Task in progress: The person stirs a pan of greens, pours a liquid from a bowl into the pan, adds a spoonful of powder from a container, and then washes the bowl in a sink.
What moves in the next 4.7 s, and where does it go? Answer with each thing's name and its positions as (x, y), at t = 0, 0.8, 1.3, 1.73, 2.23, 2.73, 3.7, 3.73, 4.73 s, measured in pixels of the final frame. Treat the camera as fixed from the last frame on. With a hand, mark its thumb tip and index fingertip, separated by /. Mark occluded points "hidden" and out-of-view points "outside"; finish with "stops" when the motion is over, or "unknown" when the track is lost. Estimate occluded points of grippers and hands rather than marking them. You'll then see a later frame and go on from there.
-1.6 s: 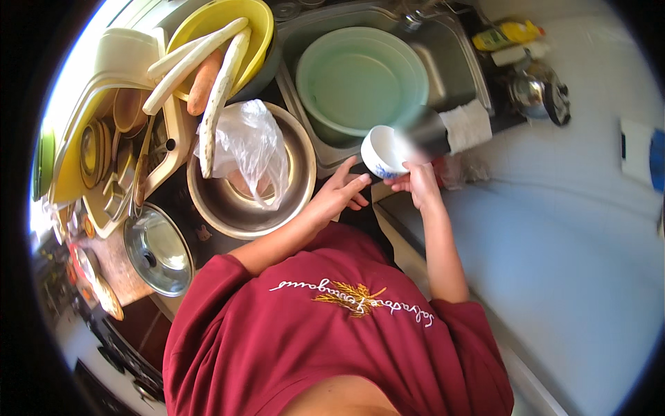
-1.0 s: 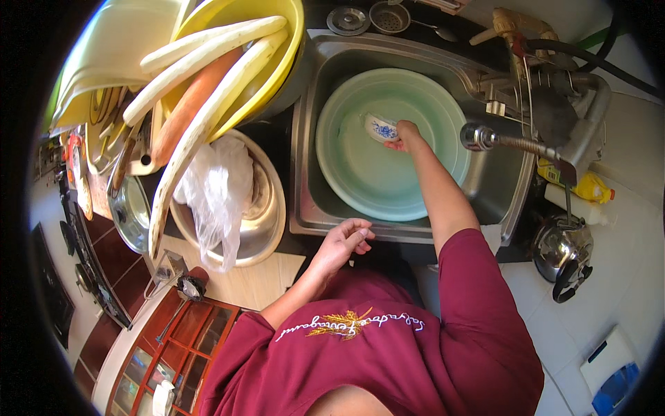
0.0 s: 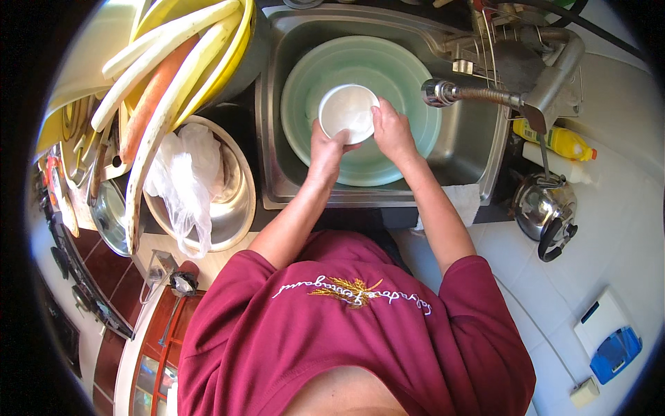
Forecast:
small white bowl with blue pattern: (348, 113) (368, 129) (371, 135) (370, 136) (372, 135) (377, 139) (364, 124) (364, 119) (368, 110)
left hand: (349, 129)/(340, 112) (367, 150)/(359, 127) (367, 153)/(367, 128) (367, 155)/(371, 133) (369, 154)/(370, 131) (372, 157)/(374, 137) (353, 141)/(341, 109) (353, 140)/(340, 108) (358, 132)/(348, 109)
right hand: (373, 110)/(375, 97) (398, 118)/(392, 102) (394, 119)/(391, 111) (391, 117)/(387, 112) (395, 118)/(388, 112) (392, 119)/(394, 119) (375, 118)/(382, 120) (374, 117)/(379, 123) (379, 109)/(388, 111)

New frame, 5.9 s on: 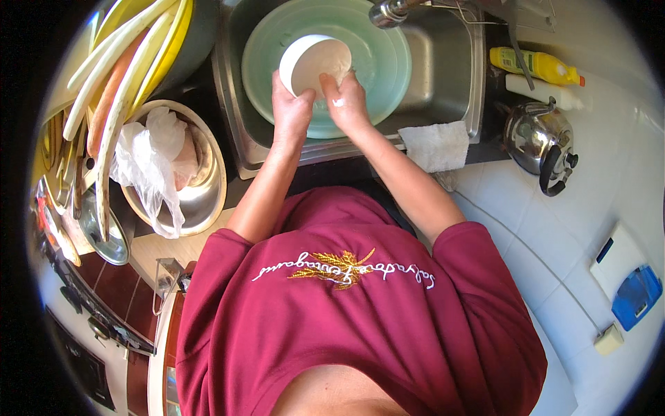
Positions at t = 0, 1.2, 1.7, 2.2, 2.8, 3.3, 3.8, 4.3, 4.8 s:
small white bowl with blue pattern: (316, 66) (319, 72) (323, 77) (325, 85) (324, 90) (334, 95) (339, 98) stops
left hand: (308, 90)/(297, 69) (297, 64)/(301, 56) (299, 83)/(295, 64) (291, 81)/(301, 70) (284, 85)/(313, 73) (285, 85)/(323, 75) (293, 80)/(331, 79) (291, 74)/(330, 80) (297, 71)/(335, 79)
right hand: (328, 70)/(334, 77) (347, 65)/(346, 47) (359, 68)/(350, 44) (357, 69)/(348, 47) (344, 72)/(343, 60) (357, 72)/(352, 64) (353, 75)/(351, 67) (352, 75)/(351, 73) (353, 73)/(349, 66)

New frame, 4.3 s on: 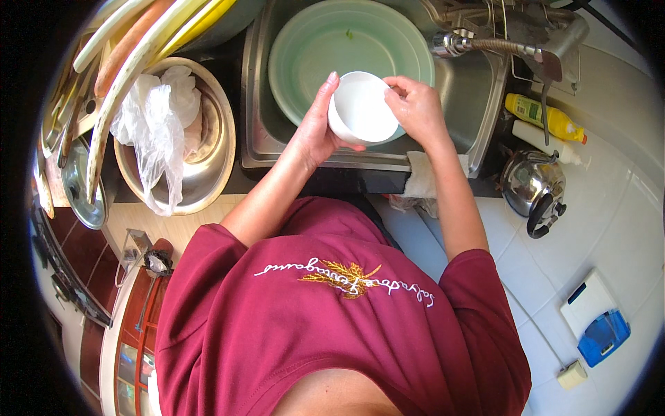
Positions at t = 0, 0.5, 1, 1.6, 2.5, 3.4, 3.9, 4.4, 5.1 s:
small white bowl with blue pattern: (364, 108) (368, 110) (368, 107) (372, 109) (361, 105) (357, 46) (356, 69) (366, 79) (369, 84)
left hand: (331, 73)/(362, 88) (337, 72)/(367, 89) (338, 72)/(365, 87) (355, 93)/(367, 94) (335, 94)/(353, 104) (345, 70)/(317, 58) (352, 93)/(342, 62) (359, 104)/(348, 72) (364, 109)/(355, 77)
right hand: (386, 90)/(384, 87) (386, 88)/(383, 80) (389, 91)/(389, 84) (398, 91)/(399, 88) (373, 112)/(370, 111) (364, 57)/(368, 50) (379, 66)/(387, 78) (391, 76)/(398, 69) (401, 78)/(401, 68)

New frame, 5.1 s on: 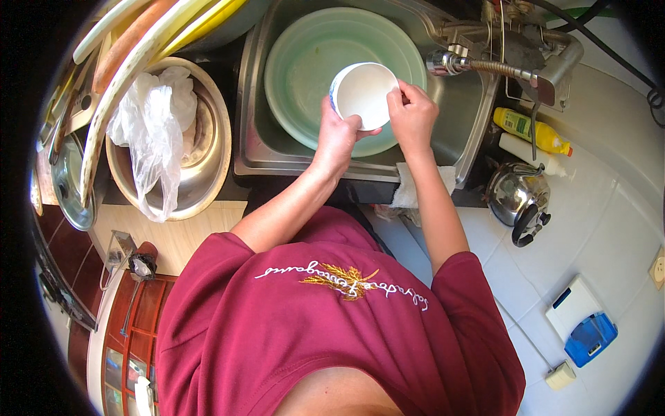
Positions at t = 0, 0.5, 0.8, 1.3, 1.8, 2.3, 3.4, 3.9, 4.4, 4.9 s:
small white bowl with blue pattern: (365, 96) (368, 98) (369, 100) (364, 94) (366, 96) (367, 94) (369, 95) (373, 102) (376, 111) (357, 85)
left hand: (359, 121)/(352, 88) (364, 124)/(363, 91) (369, 124)/(356, 96) (365, 117)/(348, 84) (368, 119)/(344, 84) (369, 118)/(341, 83) (369, 118)/(347, 82) (370, 123)/(353, 85) (369, 127)/(356, 94) (353, 104)/(335, 67)
right hand: (396, 92)/(397, 81) (394, 87)/(399, 88) (389, 91)/(398, 97) (390, 81)/(396, 88) (394, 88)/(396, 87) (391, 84)/(394, 90) (399, 85)/(400, 77) (385, 89)/(401, 95) (385, 94)/(401, 98) (370, 79)/(384, 89)

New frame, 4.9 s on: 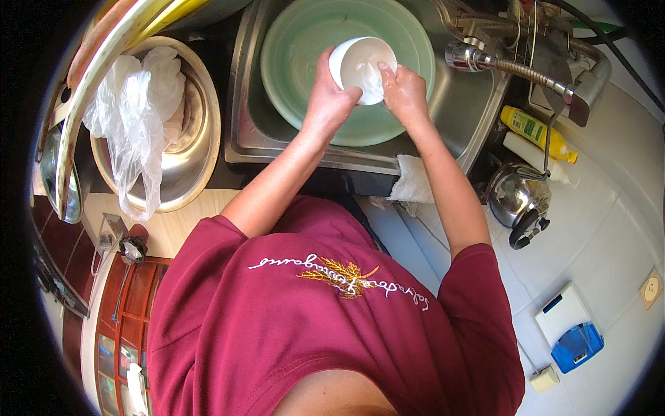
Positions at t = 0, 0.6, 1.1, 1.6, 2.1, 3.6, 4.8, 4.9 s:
small white bowl with blue pattern: (363, 70) (359, 56) (357, 56) (355, 66) (355, 66) (356, 91) (348, 93) (349, 91)
left hand: (357, 90)/(339, 49) (348, 76)/(334, 50) (349, 76)/(335, 46) (341, 84)/(329, 49) (344, 87)/(332, 49) (340, 101)/(349, 76) (337, 99)/(342, 74) (335, 98)/(341, 74)
right hand: (376, 64)/(391, 77) (358, 65)/(368, 77) (367, 59)/(372, 75) (356, 74)/(366, 84) (361, 65)/(373, 76) (356, 113)/(347, 105) (338, 100)/(338, 92) (337, 101)/(338, 93)

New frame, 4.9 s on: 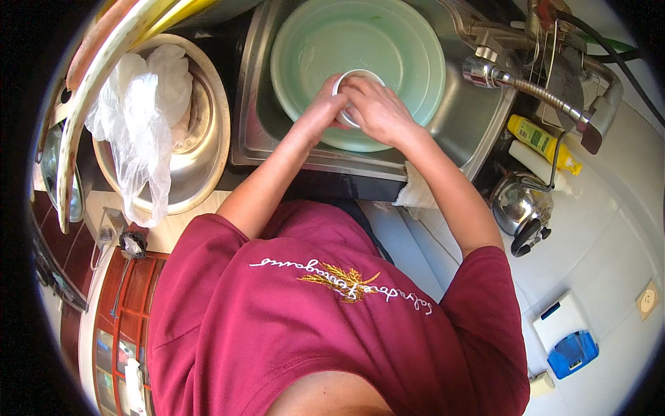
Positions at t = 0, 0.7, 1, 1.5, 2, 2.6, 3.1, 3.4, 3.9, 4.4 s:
small white bowl with blue pattern: (359, 96) (364, 110) (351, 86) (344, 55) (385, 57) (376, 67) (368, 77) (381, 70) (379, 69) (367, 63)
left hand: (346, 103)/(351, 78) (346, 76)/(361, 86) (342, 77)/(354, 77) (342, 65)/(352, 59) (353, 52)/(365, 47) (372, 71)/(372, 72) (329, 63)/(345, 62) (356, 63)/(373, 59) (337, 59)/(357, 54) (354, 50)/(370, 47)
right hand: (347, 106)/(348, 97) (390, 85)/(379, 91) (397, 58)/(391, 58) (366, 63)/(349, 62) (434, 55)/(410, 39) (379, 55)/(387, 40) (385, 75)/(399, 54) (416, 64)/(410, 49) (423, 62)/(403, 43) (366, 79)/(379, 52)

